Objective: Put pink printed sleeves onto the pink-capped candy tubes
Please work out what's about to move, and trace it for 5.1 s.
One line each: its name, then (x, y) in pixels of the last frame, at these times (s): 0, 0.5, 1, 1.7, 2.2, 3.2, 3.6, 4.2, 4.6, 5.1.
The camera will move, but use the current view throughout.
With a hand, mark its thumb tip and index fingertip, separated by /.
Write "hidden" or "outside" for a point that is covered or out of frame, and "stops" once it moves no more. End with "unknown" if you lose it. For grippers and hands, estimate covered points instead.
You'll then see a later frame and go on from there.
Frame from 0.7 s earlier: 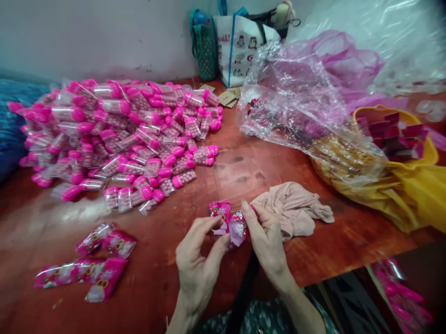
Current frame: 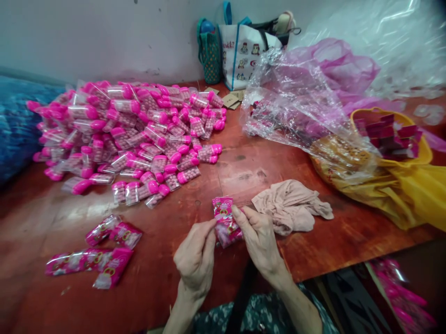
pink printed sleeve: (227, 228) (226, 224) (241, 220) (227, 223) (224, 224) (212, 206) (212, 204) (197, 211) (201, 211) (206, 210)
left hand: (207, 234)/(212, 223) (226, 227)/(228, 234) (211, 237)/(211, 236) (228, 228)/(229, 225) (220, 228)/(221, 228) (209, 219)/(208, 222) (212, 218)/(213, 217) (192, 218)/(189, 221) (192, 219)/(189, 222) (199, 216)/(196, 225)
right hand: (243, 208)/(251, 229) (229, 215)/(238, 233) (244, 203)/(254, 220) (231, 204)/(234, 220) (231, 205)/(238, 223) (220, 218)/(217, 215) (221, 215)/(216, 209) (234, 233)/(235, 219) (227, 243)/(225, 238) (222, 242)/(224, 230)

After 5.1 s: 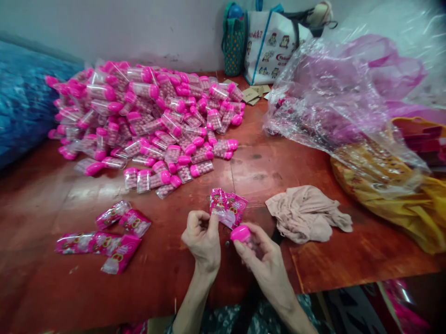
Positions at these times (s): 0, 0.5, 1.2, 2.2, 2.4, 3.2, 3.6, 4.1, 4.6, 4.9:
pink-capped candy tube: (246, 241) (243, 238) (244, 240) (242, 228) (244, 226) (246, 235) (239, 230) (243, 227) (249, 225) (256, 226)
pink printed sleeve: (221, 207) (233, 209) (234, 208) (233, 204) (232, 205) (230, 205) (235, 205) (231, 203) (232, 205) (237, 205)
left hand: (214, 212)/(211, 221) (225, 220)/(226, 221) (228, 223)/(227, 217) (228, 223)/(231, 221) (229, 224)/(233, 223) (225, 218)/(226, 220) (230, 222)/(231, 222) (229, 221)/(231, 221) (233, 225)/(238, 223) (238, 226)/(242, 226)
right hand: (238, 243)/(238, 230) (236, 237)/(232, 229) (238, 238)/(234, 222) (240, 226)/(237, 215) (243, 225)/(239, 214) (237, 237)/(235, 232) (241, 240)/(238, 216) (244, 234)/(244, 215) (248, 230)/(248, 213) (251, 229)/(254, 215)

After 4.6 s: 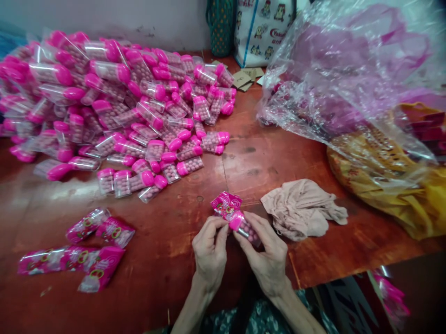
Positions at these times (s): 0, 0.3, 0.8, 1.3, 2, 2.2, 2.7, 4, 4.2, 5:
left hand: (227, 228)/(232, 227) (232, 229)/(237, 229) (227, 226)/(231, 228) (226, 227)/(231, 230) (225, 226)/(228, 229) (226, 224)/(228, 230) (227, 223)/(231, 218) (227, 223)/(230, 224) (228, 222)/(230, 223) (222, 217)/(227, 220)
right hand: (243, 234)/(243, 216) (247, 232)/(249, 217) (241, 231)/(245, 215) (240, 232)/(246, 215) (237, 230)/(233, 220) (239, 226)/(235, 221) (240, 224)/(235, 218) (237, 224)/(236, 218) (236, 224)/(238, 216) (229, 228)/(229, 217)

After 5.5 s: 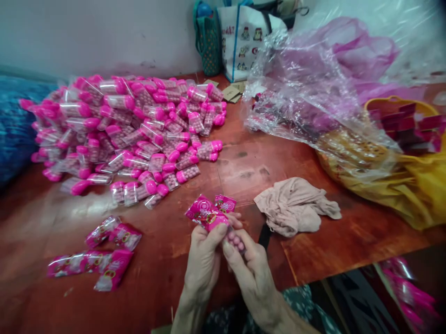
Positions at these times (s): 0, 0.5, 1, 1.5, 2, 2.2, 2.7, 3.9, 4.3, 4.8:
pink-capped candy tube: (229, 235) (219, 237) (222, 238) (225, 233) (225, 231) (227, 229) (224, 227) (229, 224) (220, 221) (222, 219)
pink printed sleeve: (206, 214) (207, 207) (221, 207) (222, 206) (223, 206) (223, 204) (223, 204) (233, 202) (223, 198) (223, 199)
left hand: (225, 222)/(232, 223) (218, 226)/(228, 229) (226, 225)/(231, 233) (228, 222)/(233, 228) (231, 224)/(235, 230) (232, 224)/(235, 227) (227, 221)/(229, 223) (231, 223)/(234, 222) (221, 217)/(225, 223) (224, 219)/(226, 222)
right hand: (226, 244)/(220, 247) (241, 243)/(235, 225) (240, 236)/(228, 233) (242, 229)/(230, 229) (244, 227)/(231, 218) (241, 223)/(232, 225) (237, 224)/(232, 230) (227, 217)/(225, 215) (231, 219)/(227, 218) (234, 219)/(231, 226)

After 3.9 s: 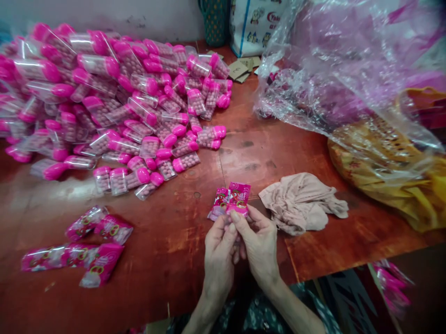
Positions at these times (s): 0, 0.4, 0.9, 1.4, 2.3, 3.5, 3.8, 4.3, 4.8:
pink-capped candy tube: (234, 223) (224, 219) (226, 217) (220, 213) (222, 211) (234, 206) (246, 211) (257, 224) (268, 238)
pink printed sleeve: (238, 198) (228, 193) (227, 193) (220, 192) (224, 189) (242, 181) (248, 181) (245, 194) (248, 212)
left hand: (236, 222)/(239, 220) (226, 215)/(229, 221) (228, 216)/(231, 220) (224, 214)/(223, 207) (224, 211)/(225, 205) (237, 211)/(240, 206) (246, 211)/(248, 207) (249, 199)/(259, 194) (289, 230)/(292, 230)
right hand: (233, 215)/(229, 212) (238, 218)/(231, 215) (239, 217)/(235, 223) (236, 222)/(226, 223) (237, 210)/(229, 209) (235, 197)/(225, 197) (240, 207)/(231, 206) (252, 239)/(235, 229) (260, 256)/(241, 233)

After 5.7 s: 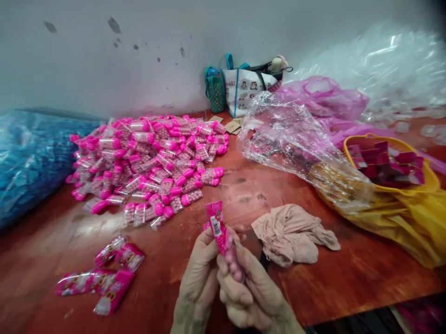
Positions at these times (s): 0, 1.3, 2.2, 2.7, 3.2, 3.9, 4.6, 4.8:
pink-capped candy tube: (231, 257) (230, 245) (222, 252) (216, 243) (214, 244) (216, 238) stops
pink printed sleeve: (218, 227) (225, 220) (210, 229) (211, 223) (214, 219) (215, 221) (215, 224) (216, 225)
left hand: (227, 235)/(229, 231) (216, 248)/(225, 244) (228, 241)/(231, 248) (213, 236)/(222, 232) (214, 235)/(222, 242) (224, 244)/(219, 232) stops
right hand: (235, 242)/(225, 268) (230, 241)/(223, 259) (215, 263)/(208, 251) (219, 252)/(216, 257) (232, 245)/(222, 243) (233, 241)/(228, 249) (232, 243)/(227, 251) (231, 245)/(226, 247)

